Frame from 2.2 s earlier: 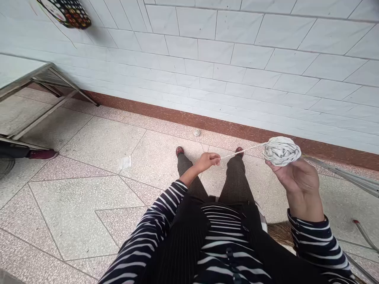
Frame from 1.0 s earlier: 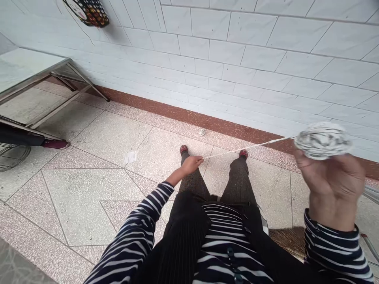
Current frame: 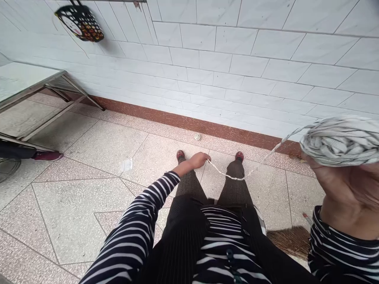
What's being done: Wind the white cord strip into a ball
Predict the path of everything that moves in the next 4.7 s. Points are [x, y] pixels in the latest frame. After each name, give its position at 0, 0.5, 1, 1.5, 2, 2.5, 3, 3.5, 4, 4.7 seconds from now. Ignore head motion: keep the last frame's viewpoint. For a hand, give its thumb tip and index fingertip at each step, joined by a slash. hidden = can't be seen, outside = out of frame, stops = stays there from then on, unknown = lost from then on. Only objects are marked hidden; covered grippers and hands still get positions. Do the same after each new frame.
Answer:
ball of white cord: [343, 142] [244, 147] [236, 155] [242, 150] [240, 152] [231, 151] [219, 169] [224, 173] [230, 172] [262, 156]
left hand: [204, 159]/[210, 162] [222, 154]/[225, 148] [229, 154]/[231, 156] [229, 156]/[231, 161] [225, 164]/[226, 169] [225, 168]/[223, 176] [217, 164]/[215, 169] [217, 164]/[217, 169] [218, 165]/[217, 170] [228, 187]/[225, 194]
right hand: [353, 150]/[363, 127] [244, 149]/[244, 140] [238, 156]/[237, 148] [245, 153]/[245, 146] [242, 154]/[244, 148] [229, 155]/[230, 145] [222, 173]/[217, 164] [228, 177]/[224, 163] [232, 174]/[228, 163] [264, 159]/[261, 147]

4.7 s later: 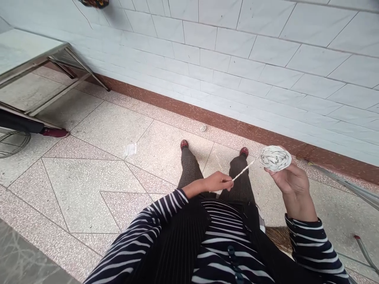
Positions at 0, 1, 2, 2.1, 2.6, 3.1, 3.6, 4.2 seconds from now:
ball of white cord: [275, 158] [286, 179] [281, 180] [285, 176] [285, 161] [281, 159] [251, 148] [257, 138]
left hand: [233, 185]/[229, 191] [211, 135]/[214, 136] [213, 153]/[216, 155] [215, 163]/[219, 164] [213, 184]/[219, 189] [207, 159]/[207, 164] [236, 149]/[238, 143] [223, 163]/[223, 169]
right hand: [279, 162]/[277, 148] [295, 179]/[287, 168] unknown

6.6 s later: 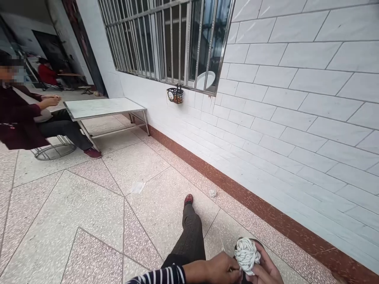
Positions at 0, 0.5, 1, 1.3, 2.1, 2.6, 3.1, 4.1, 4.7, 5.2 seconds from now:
ball of white cord: [247, 255] [247, 258] [265, 239] [269, 232] [229, 255] [260, 239] [262, 242] [293, 225] [272, 229] [286, 224]
left hand: [238, 277]/outside [232, 274]/[234, 283] [235, 276]/outside [233, 261]/[232, 269] [233, 236]/[229, 243] [243, 256]/[239, 270] [235, 235]/[233, 241] [228, 225]/[231, 224] [245, 244]/[242, 254] [239, 250]/[232, 262]

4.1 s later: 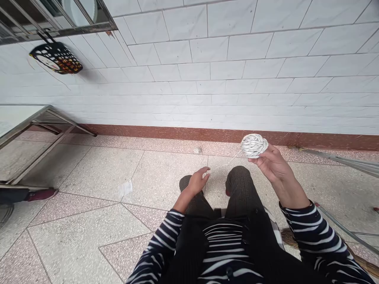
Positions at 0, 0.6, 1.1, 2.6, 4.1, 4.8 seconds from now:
ball of white cord: [254, 145] [240, 158] [249, 148] [242, 163] [279, 153] [273, 145]
left hand: [209, 174]/[212, 171] [225, 181]/[226, 187] [222, 189]/[220, 199] [222, 177]/[221, 186] [219, 180]/[220, 186] [215, 184]/[216, 181]
right hand: [253, 152]/[254, 140] [240, 164]/[241, 156] [247, 153]/[249, 142] [241, 171]/[242, 154] [275, 166]/[280, 148] [267, 160]/[272, 135]

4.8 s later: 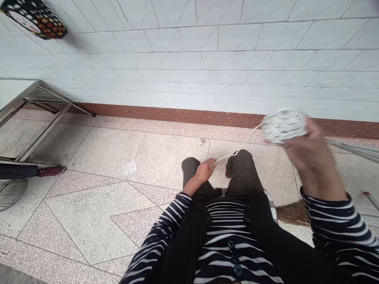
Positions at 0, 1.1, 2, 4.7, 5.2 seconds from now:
ball of white cord: [285, 126] [232, 158] [241, 143] [323, 139] [229, 152]
left hand: [216, 165]/[218, 162] [224, 161]/[229, 161] [218, 166]/[217, 175] [212, 132]/[216, 134] [228, 152]/[234, 150]
right hand: [280, 140]/[289, 113] [234, 167]/[233, 150] [238, 147]/[241, 140] unknown

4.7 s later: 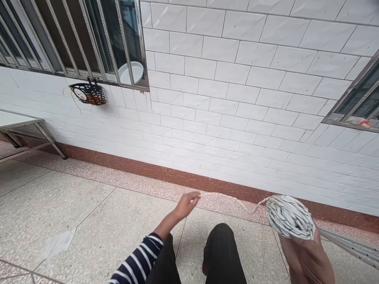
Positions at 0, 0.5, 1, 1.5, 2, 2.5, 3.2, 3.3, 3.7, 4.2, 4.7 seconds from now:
ball of white cord: [290, 217] [211, 224] [213, 225] [220, 217] [217, 225] [214, 228] [224, 217] [225, 215] [232, 210] [207, 237] [212, 241]
left hand: [196, 198]/[199, 201] [210, 223]/[216, 223] [204, 230]/[205, 240] [196, 242]/[197, 253] [197, 237]/[201, 242] [205, 231]/[207, 242] [198, 242]/[199, 250] [197, 243]/[198, 251] [197, 246]/[197, 255] [196, 238]/[197, 246] [204, 248]/[202, 260]

